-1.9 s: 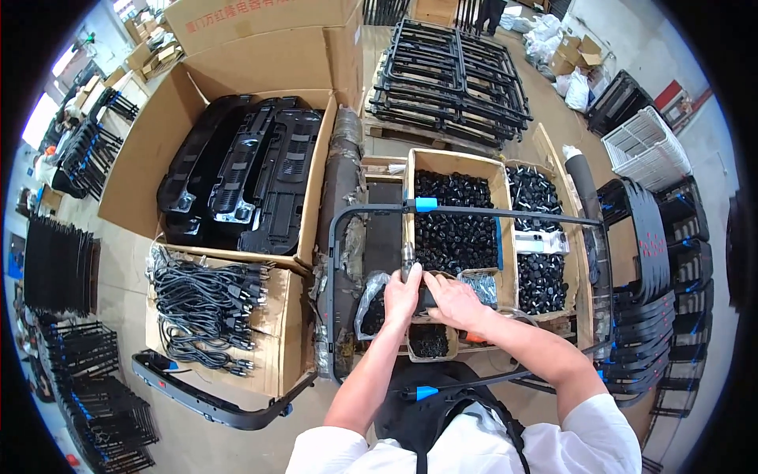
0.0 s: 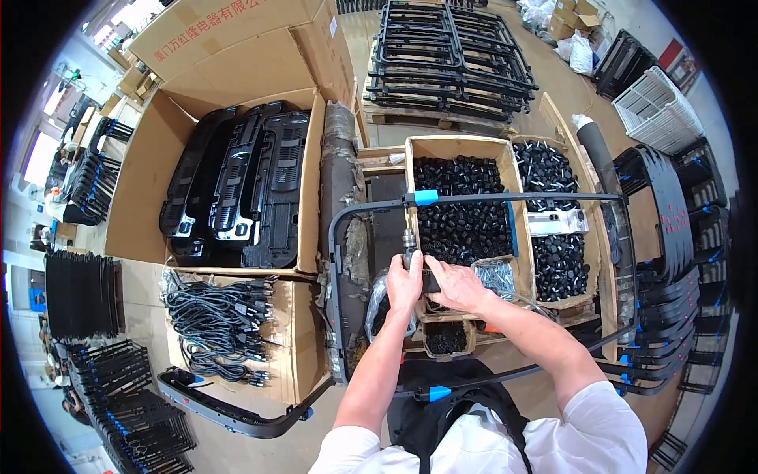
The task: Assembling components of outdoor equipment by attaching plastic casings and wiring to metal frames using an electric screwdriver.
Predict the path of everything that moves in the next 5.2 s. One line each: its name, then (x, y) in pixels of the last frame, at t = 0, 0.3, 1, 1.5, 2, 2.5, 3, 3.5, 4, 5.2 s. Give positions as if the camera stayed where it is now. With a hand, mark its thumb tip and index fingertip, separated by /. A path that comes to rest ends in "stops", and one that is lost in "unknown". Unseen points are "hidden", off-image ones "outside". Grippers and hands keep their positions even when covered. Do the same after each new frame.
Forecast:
black pneumatic drill with metal chuck: (415, 265) (416, 263) (414, 253) (412, 245) (413, 251) (410, 255) (429, 260) (428, 255) (429, 249) (432, 250)
left hand: (418, 253)/(408, 261) (419, 250)/(410, 258) (421, 241)/(404, 250) (420, 235)/(400, 243) (424, 240)/(400, 248) (420, 247)/(399, 256) (438, 250)/(415, 259) (437, 245)/(413, 253) (438, 241)/(414, 246) (442, 242)/(417, 246)
right hand: (432, 296)/(431, 257) (434, 293)/(432, 254) (430, 284)/(431, 240) (433, 278)/(429, 256) (434, 282)/(430, 262) (432, 290)/(429, 269) (446, 292)/(450, 260) (445, 287)/(450, 258) (446, 282)/(449, 248) (448, 283)/(446, 262)

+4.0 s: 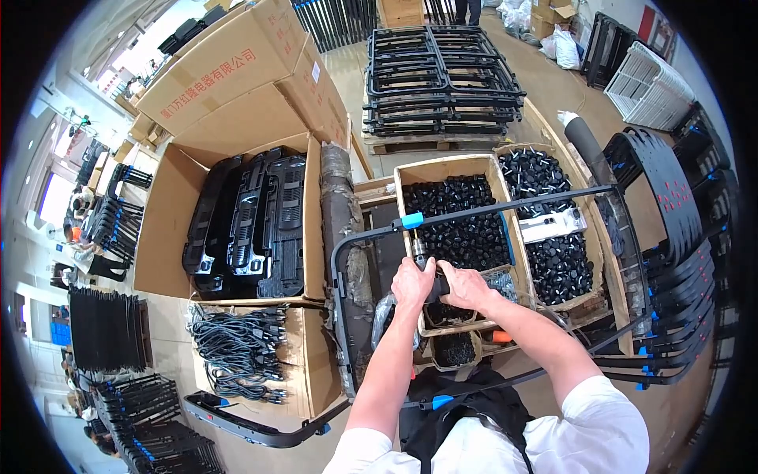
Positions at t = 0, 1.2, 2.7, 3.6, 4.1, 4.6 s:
black pneumatic drill with metal chuck: (425, 268) (428, 268) (434, 429) (431, 420) stops
left hand: (432, 260)/(412, 267) (436, 260)/(415, 267) (440, 425)/(439, 426) (439, 415)/(432, 415) stops
right hand: (444, 298)/(444, 265) (446, 298)/(442, 278) (455, 449)/(451, 430) (448, 444)/(448, 416) (448, 441)/(446, 423) (447, 444)/(445, 429)

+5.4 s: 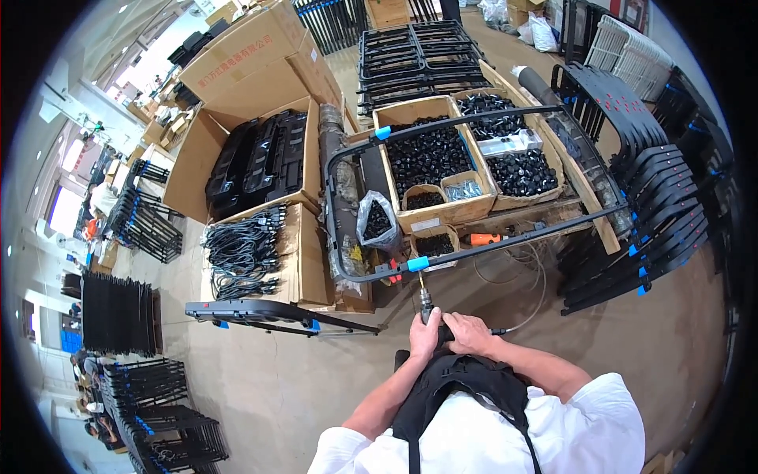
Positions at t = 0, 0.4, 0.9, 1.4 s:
right hand: (448, 344)/(447, 319) (450, 342)/(448, 314) (449, 337)/(447, 302) (449, 335)/(444, 311)

